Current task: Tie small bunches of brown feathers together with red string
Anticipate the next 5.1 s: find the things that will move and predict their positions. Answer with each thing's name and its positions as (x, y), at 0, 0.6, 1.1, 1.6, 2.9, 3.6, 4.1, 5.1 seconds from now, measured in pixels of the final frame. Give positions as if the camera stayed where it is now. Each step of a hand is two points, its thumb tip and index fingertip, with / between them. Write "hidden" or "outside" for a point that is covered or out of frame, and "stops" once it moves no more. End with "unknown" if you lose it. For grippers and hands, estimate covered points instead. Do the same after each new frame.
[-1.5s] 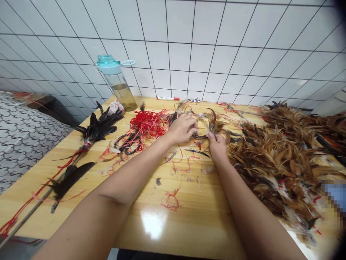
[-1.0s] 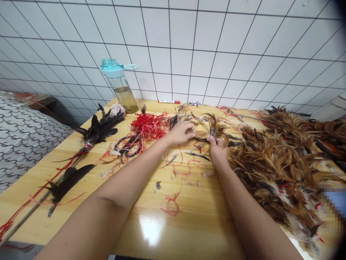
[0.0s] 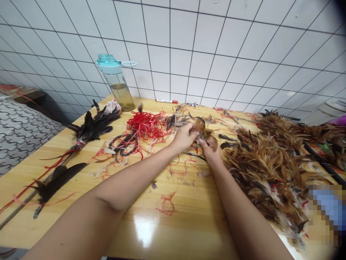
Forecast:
small bunch of brown feathers: (202, 130) (204, 130) (203, 131) (200, 130) (212, 128) (210, 127) stops
left hand: (197, 133)/(198, 132) (198, 133)/(197, 134) (205, 141)/(200, 143) (204, 144)/(202, 145) (189, 133)/(192, 131) (189, 128)/(191, 129) (203, 136)/(200, 138) (204, 137)/(200, 136)
right hand: (199, 139)/(198, 140) (200, 138)/(199, 144) (198, 140)/(198, 147) (198, 143)/(199, 149) (207, 136)/(205, 142) (206, 136)/(203, 142) (202, 136)/(206, 146) (202, 138)/(202, 145)

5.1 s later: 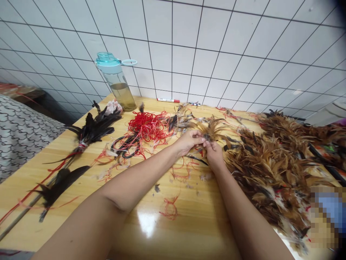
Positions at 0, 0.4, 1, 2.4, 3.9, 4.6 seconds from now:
small bunch of brown feathers: (211, 131) (212, 130) (212, 129) (215, 129) (216, 130) (219, 129)
left hand: (207, 140)/(203, 138) (179, 124)/(181, 125) (180, 127)/(182, 126) (195, 133)/(194, 134) (202, 141)/(202, 141) (195, 130)/(191, 130)
right hand: (205, 141)/(205, 147) (209, 138)/(207, 146) (207, 138)/(205, 146) (211, 138)/(208, 144) (210, 138)/(207, 141) (214, 137)/(210, 141)

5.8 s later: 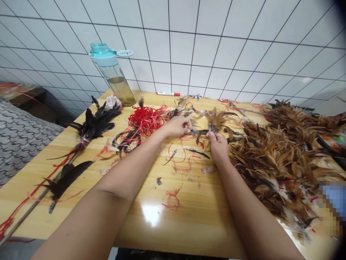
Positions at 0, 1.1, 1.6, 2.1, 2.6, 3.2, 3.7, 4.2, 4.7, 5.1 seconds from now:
left hand: (188, 132)/(190, 130) (205, 131)/(202, 131) (202, 125)/(202, 125) (191, 144)/(189, 140) (193, 135)/(192, 135) (204, 129)/(202, 126) (202, 130)/(203, 126) (202, 131)/(203, 127) (206, 131)/(204, 129) (205, 132)/(203, 132)

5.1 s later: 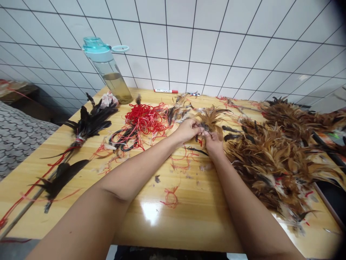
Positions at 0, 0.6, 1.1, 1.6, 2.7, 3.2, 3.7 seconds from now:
small bunch of brown feathers: (209, 121) (206, 123) (208, 124) (201, 118) (205, 125) (204, 126) (207, 127)
left hand: (204, 130)/(202, 129) (204, 134)/(203, 131) (203, 133)/(206, 134) (202, 128)/(196, 132) (212, 134)/(202, 134) (213, 134)/(205, 134) (209, 134)/(206, 135)
right hand: (204, 130)/(202, 133) (201, 134)/(200, 136) (204, 135)/(201, 134) (202, 132)/(199, 133) (202, 134)/(201, 138) (204, 133)/(204, 140) (205, 133)/(205, 139)

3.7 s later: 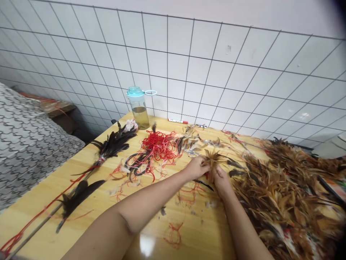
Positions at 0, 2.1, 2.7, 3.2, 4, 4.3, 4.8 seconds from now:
left hand: (214, 168)/(211, 169) (157, 142)/(160, 143) (167, 157)/(170, 157) (168, 147)/(171, 149) (162, 143)/(162, 145) (157, 136)/(156, 137) (157, 127)/(158, 126)

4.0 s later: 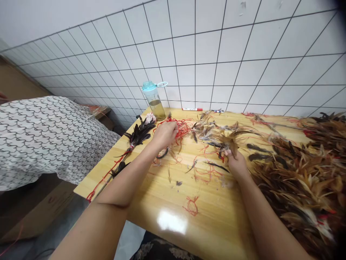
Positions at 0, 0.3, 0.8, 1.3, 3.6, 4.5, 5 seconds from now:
small bunch of brown feathers: (230, 142) (229, 141) (230, 141) (230, 141) (230, 142) (234, 140) (215, 146)
piece of red string: hidden hidden hidden hidden hidden (173, 143) (194, 153)
left hand: (175, 130)/(175, 131) (170, 124)/(170, 124) (169, 115)/(171, 114) (174, 142)/(177, 145) (153, 157)/(156, 157) (176, 137)/(171, 139) (193, 149)/(192, 151)
right hand: (225, 149)/(225, 154) (225, 149)/(224, 153) (225, 150)/(225, 154) (225, 150)/(224, 152) (227, 152)/(226, 155) (228, 149)/(226, 152) (209, 156)/(206, 155)

